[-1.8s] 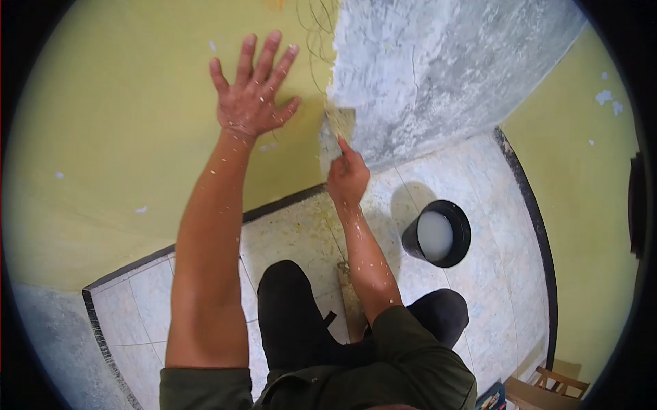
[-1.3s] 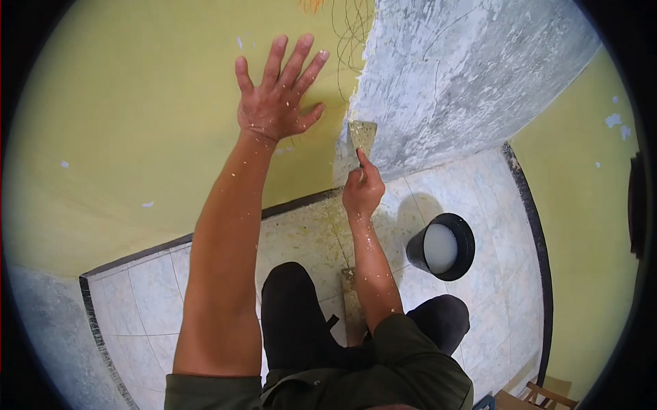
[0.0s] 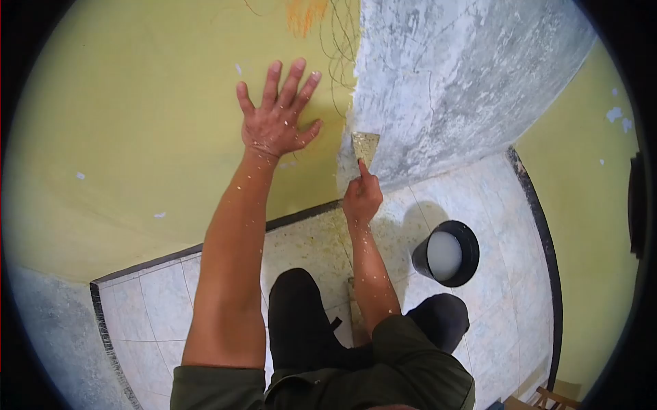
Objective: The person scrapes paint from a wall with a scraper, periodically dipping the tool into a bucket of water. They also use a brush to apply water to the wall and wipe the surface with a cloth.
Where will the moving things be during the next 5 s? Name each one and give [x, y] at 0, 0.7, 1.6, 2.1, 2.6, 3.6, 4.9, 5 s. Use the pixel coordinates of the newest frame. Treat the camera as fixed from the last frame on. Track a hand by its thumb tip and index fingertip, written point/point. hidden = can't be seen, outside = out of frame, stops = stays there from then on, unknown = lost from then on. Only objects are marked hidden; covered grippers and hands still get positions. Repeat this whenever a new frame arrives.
metal paint scraper: [364, 153] [359, 149] [359, 151] [364, 128] [358, 152] [360, 149] [367, 136] [368, 135]
right hand: [360, 179]/[362, 159] [355, 176]/[355, 155] [356, 181]/[357, 159] [358, 168]/[360, 144] [355, 180]/[356, 159] [358, 181]/[360, 159] [367, 166]/[368, 145] [369, 166]/[369, 146]

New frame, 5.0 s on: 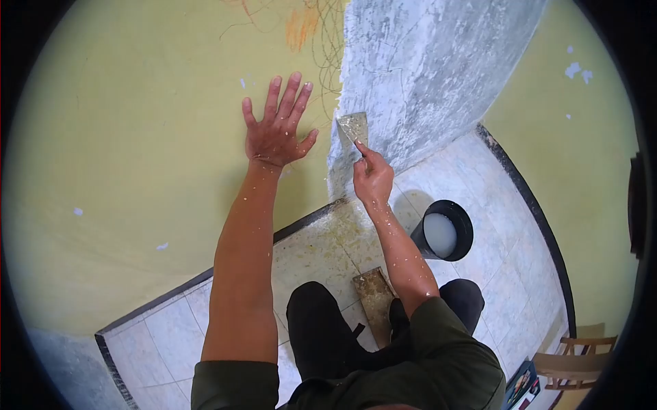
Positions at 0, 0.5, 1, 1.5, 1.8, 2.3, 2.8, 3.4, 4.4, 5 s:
metal paint scraper: [356, 133] [465, 216] [452, 358] [432, 133] [399, 101] [379, 95] [354, 88] [438, 112] [449, 239] [382, 135]
left hand: [313, 129]/[308, 87] [314, 134]/[309, 86] [319, 297]/[299, 282] [494, 362]/[496, 308] [512, 406]/[520, 371] outside unknown
right hand: [362, 161]/[359, 142] [476, 233]/[470, 225] [449, 361]/[448, 360] [440, 161]/[433, 144] [417, 135]/[410, 124] [349, 103]/[341, 99] [374, 87]/[364, 79] [447, 146]/[443, 126] [453, 247]/[453, 243] [386, 154]/[390, 129]

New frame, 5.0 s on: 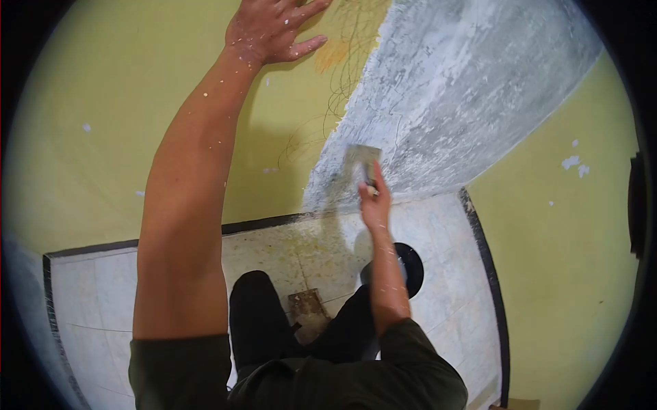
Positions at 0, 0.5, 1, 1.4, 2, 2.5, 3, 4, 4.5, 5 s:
metal paint scraper: [364, 166] [347, 137] [340, 154] [347, 140] [344, 145] [352, 137] [359, 121] [373, 103] [397, 47] [389, 75]
right hand: [362, 183]/[373, 163] [341, 159]/[343, 145] [336, 170]/[340, 156] [343, 160]/[345, 145] [341, 160]/[342, 148] [348, 156]/[352, 140] [355, 139]/[359, 126] [373, 123]/[373, 105] [395, 76]/[396, 58] [385, 101]/[384, 85]

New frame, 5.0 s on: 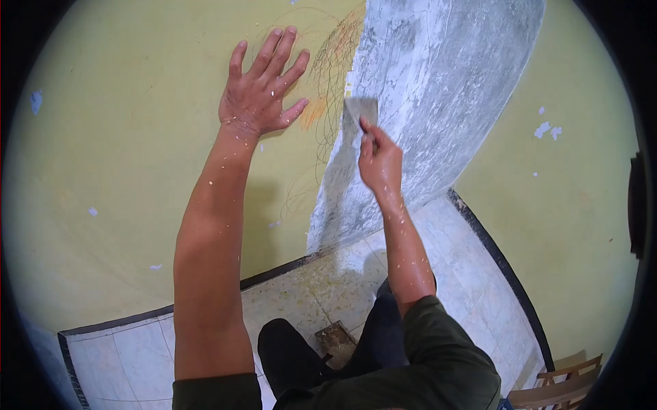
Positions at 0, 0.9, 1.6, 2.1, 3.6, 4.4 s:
metal paint scraper: [364, 118] [365, 117] [376, 64] hidden [361, 131] [348, 144]
left hand: [301, 98]/[306, 53] [303, 98]/[306, 53] [306, 99]/[306, 54] [309, 101]/[305, 52] [337, 78]/[330, 28] [335, 79]/[322, 29]
right hand: [366, 143]/[362, 129] [369, 140]/[365, 125] [386, 84]/[379, 73] [421, 305]/[426, 295] [360, 156]/[361, 128] [352, 163]/[347, 143]

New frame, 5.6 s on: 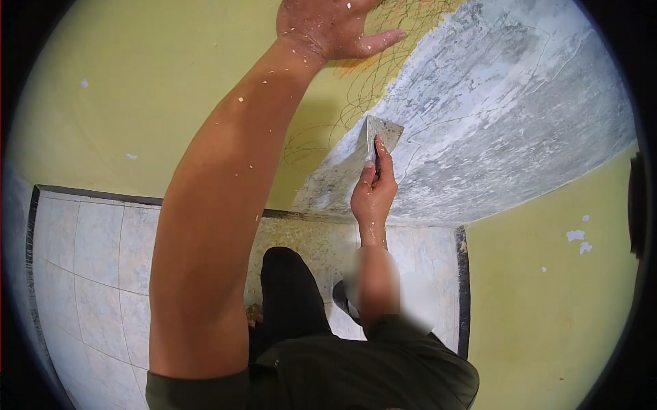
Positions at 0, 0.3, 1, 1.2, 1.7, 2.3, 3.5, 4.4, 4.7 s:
metal paint scraper: [382, 139] [379, 140] [387, 131] [399, 111] [397, 118] [408, 109] [418, 82] hidden hidden
right hand: [372, 158]/[380, 137] [373, 154]/[379, 135] [380, 148]/[387, 127] [386, 145]/[392, 119] [386, 138]/[395, 118] [400, 137]/[404, 108] [412, 116]/[423, 84] [364, 307]/[372, 291] [365, 307]/[371, 292]

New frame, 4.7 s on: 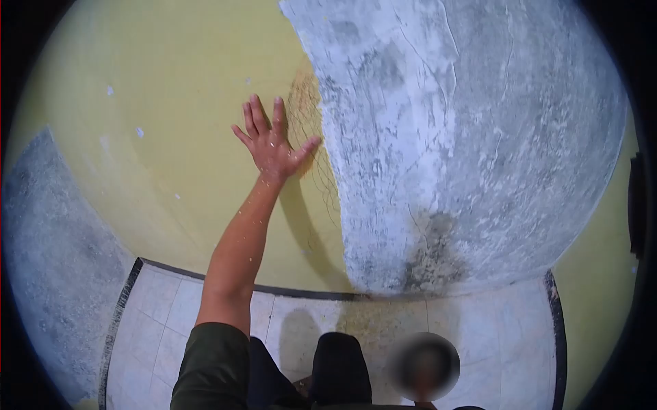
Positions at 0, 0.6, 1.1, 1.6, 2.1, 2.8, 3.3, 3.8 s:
metal paint scraper: hidden hidden [449, 328] [329, 162] [355, 194] [420, 323] [440, 371] [440, 371]
left hand: [319, 138]/[279, 98] [309, 112]/[267, 63] [293, 86]/[260, 47] [275, 109]/[260, 75] [268, 108]/[257, 79] [268, 104]/[255, 79] [279, 101]/[253, 70] [277, 100]/[256, 76]
right hand: [417, 375]/[426, 360] [411, 374]/[417, 364] [438, 344]/[450, 329] [328, 195]/[330, 172] [358, 226]/[357, 206] [414, 365]/[418, 363] [411, 369]/[412, 373] [441, 356]/[439, 351]

